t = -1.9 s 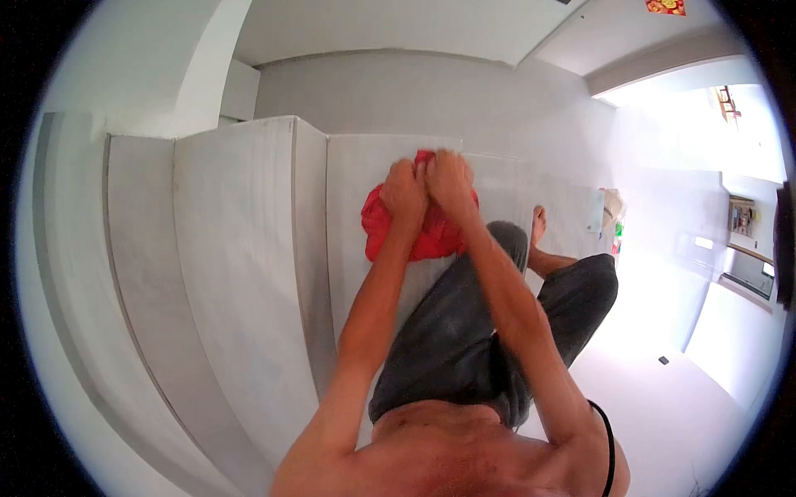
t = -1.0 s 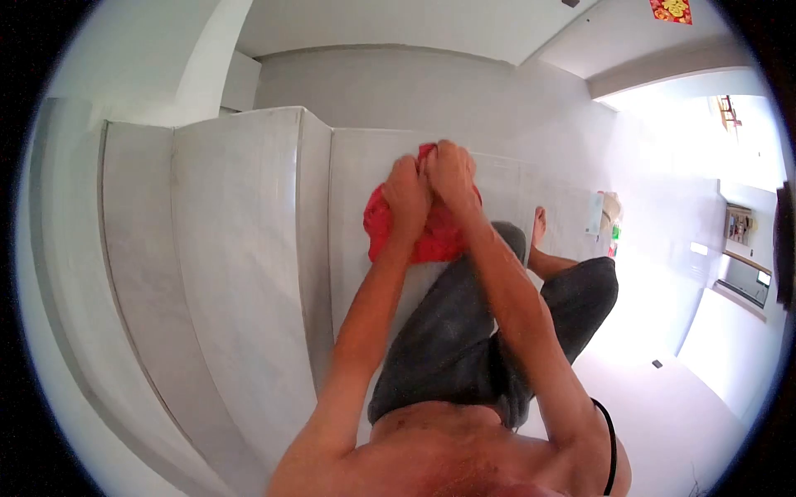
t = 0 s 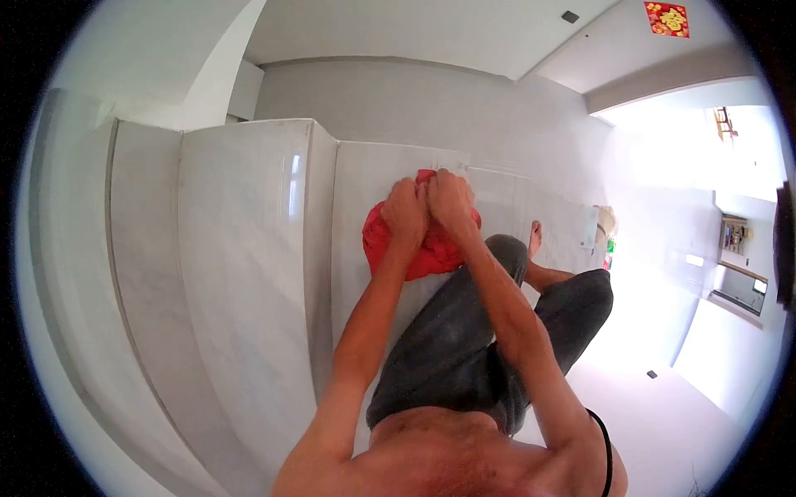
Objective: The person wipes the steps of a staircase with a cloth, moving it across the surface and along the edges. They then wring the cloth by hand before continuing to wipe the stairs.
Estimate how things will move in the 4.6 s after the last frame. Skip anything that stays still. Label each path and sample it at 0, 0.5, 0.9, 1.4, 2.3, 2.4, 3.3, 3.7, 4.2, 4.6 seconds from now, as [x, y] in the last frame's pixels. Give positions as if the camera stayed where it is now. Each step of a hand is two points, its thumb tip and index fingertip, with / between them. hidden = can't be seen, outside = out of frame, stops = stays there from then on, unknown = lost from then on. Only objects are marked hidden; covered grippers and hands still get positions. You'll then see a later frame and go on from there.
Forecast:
left hand: [422, 183]/[412, 192] [422, 178]/[413, 184] [430, 183]/[422, 178] [434, 185]/[429, 181] [449, 193]/[441, 190] [455, 189]/[439, 191] [462, 178]/[446, 187] [461, 180]/[449, 187] [460, 182]/[450, 181] [458, 179]/[451, 178]
right hand: [431, 179]/[438, 181] [430, 167]/[436, 171] [432, 165]/[438, 171] [458, 188]/[456, 185] [463, 194]/[457, 194] [467, 189]/[465, 192] [468, 174]/[472, 182] [468, 174]/[470, 183] [463, 170]/[466, 178] [466, 159]/[470, 171]

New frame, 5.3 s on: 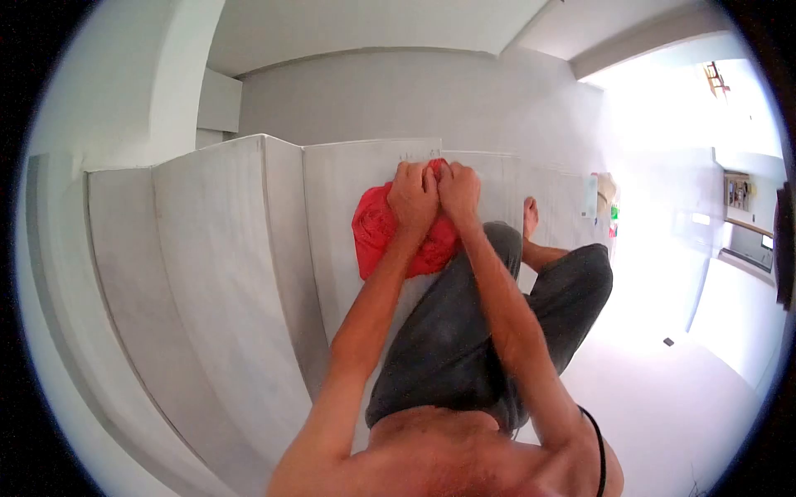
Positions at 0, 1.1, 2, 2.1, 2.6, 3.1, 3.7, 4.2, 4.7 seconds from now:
right hand: [440, 161]/[446, 172] [435, 139]/[442, 151] [435, 146]/[435, 149] [434, 152]/[434, 152] [445, 167]/[449, 170] [439, 163]/[444, 166] [433, 162]/[441, 163] [430, 143]/[438, 146] [434, 148]/[440, 156]

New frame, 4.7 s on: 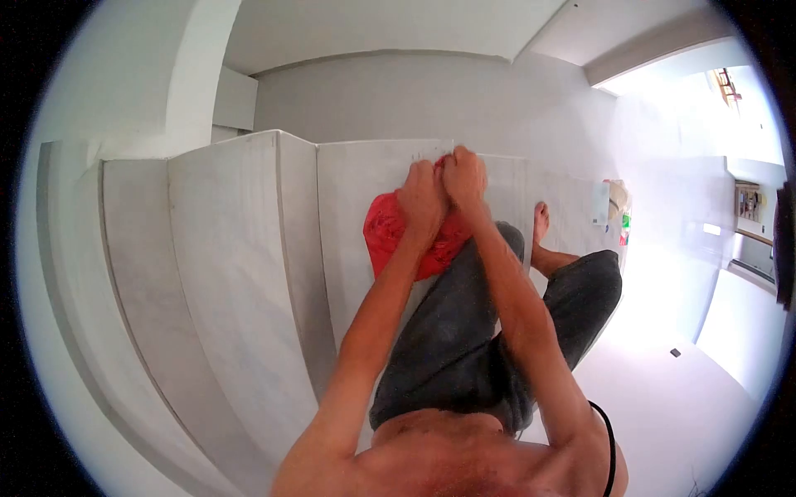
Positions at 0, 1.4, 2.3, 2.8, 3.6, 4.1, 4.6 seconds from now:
left hand: [441, 170]/[430, 171] [443, 148]/[430, 155] [443, 157]/[432, 160] [440, 153]/[431, 158] [440, 149]/[432, 153] [439, 161]/[430, 164] [445, 162]/[436, 167]
right hand: [448, 151]/[454, 159] [449, 144]/[455, 155] [455, 164]/[456, 174] [456, 173]/[457, 183] [452, 183]/[454, 191] [456, 177]/[457, 184] [460, 175]/[460, 181]

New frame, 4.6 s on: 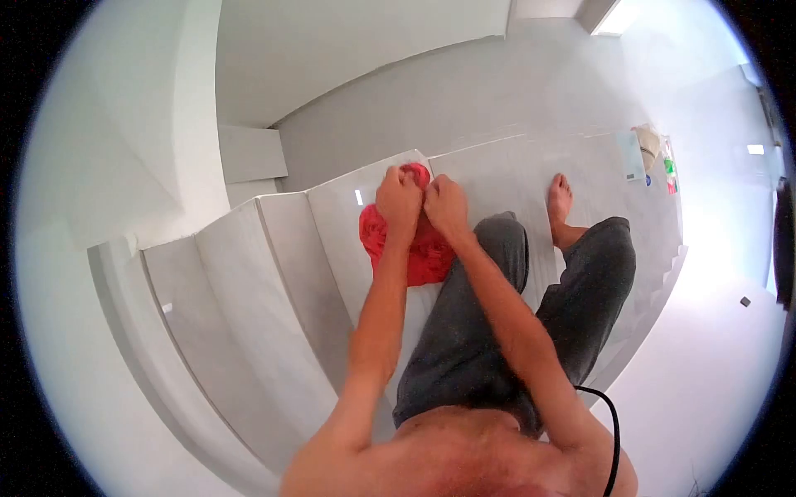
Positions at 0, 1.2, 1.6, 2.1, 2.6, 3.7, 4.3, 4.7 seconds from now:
red cloth: [410, 237] [409, 255] [408, 252] [407, 248] [407, 250] [404, 251] stops
left hand: [409, 173]/[403, 181] [385, 181]/[379, 186] [385, 181]/[381, 186] [384, 177]/[380, 183] [385, 191]/[382, 195] [378, 203]/[373, 203] [375, 190]/[370, 196] [372, 195]/[379, 199]
right hand: [430, 180]/[435, 185] [416, 206]/[418, 202] [413, 202]/[416, 199] [407, 207]/[412, 200] [408, 205]/[410, 194] [396, 208]/[406, 192] [396, 214]/[391, 199] [395, 217]/[387, 200]

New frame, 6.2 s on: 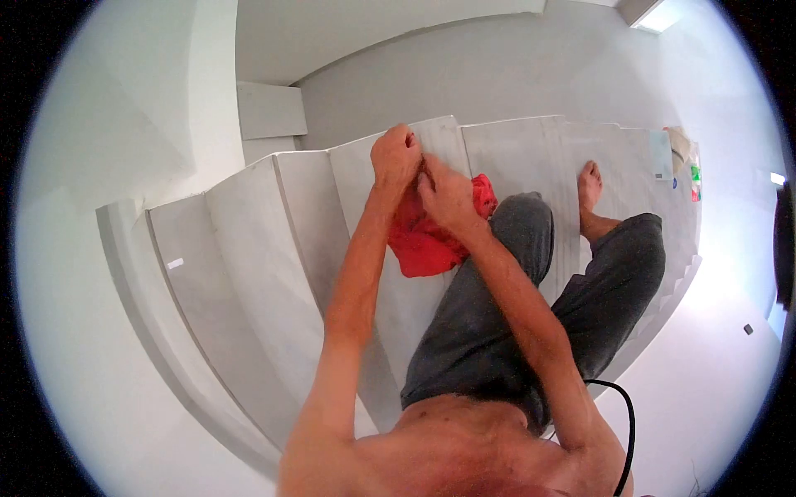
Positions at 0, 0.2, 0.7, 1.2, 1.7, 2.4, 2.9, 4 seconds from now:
left hand: [411, 138]/[405, 141] [413, 148]/[408, 150] [412, 148]/[408, 148] [416, 131]/[409, 133] [414, 139]/[408, 139] [413, 135]/[406, 136] [421, 156]/[416, 160] [422, 152]/[418, 156]
right hand: [424, 175]/[424, 159] [425, 175]/[426, 161] [423, 186]/[425, 167] [422, 175]/[426, 153] [426, 177]/[430, 161] [432, 179]/[439, 155] [439, 174]/[446, 156] [438, 171]/[445, 160]

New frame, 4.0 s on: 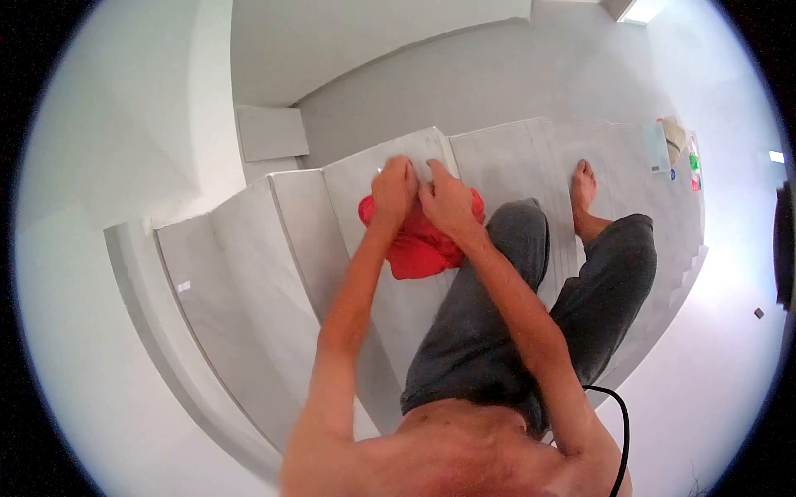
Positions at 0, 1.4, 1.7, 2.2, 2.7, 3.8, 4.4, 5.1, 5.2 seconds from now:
left hand: [409, 165]/[406, 169] [411, 157]/[405, 162] [414, 163]/[410, 166] [412, 148]/[406, 152] [420, 168]/[415, 171] [425, 163]/[420, 161] [434, 149]/[425, 147] [444, 166]/[431, 159] [442, 160]/[430, 152]
right hand: [424, 182]/[430, 171] [432, 177]/[436, 160] [431, 181]/[435, 163] [430, 184]/[434, 165] [435, 182]/[438, 162] [442, 176]/[445, 156] [443, 178]/[445, 159] [441, 173]/[444, 163] [441, 172]/[445, 163]

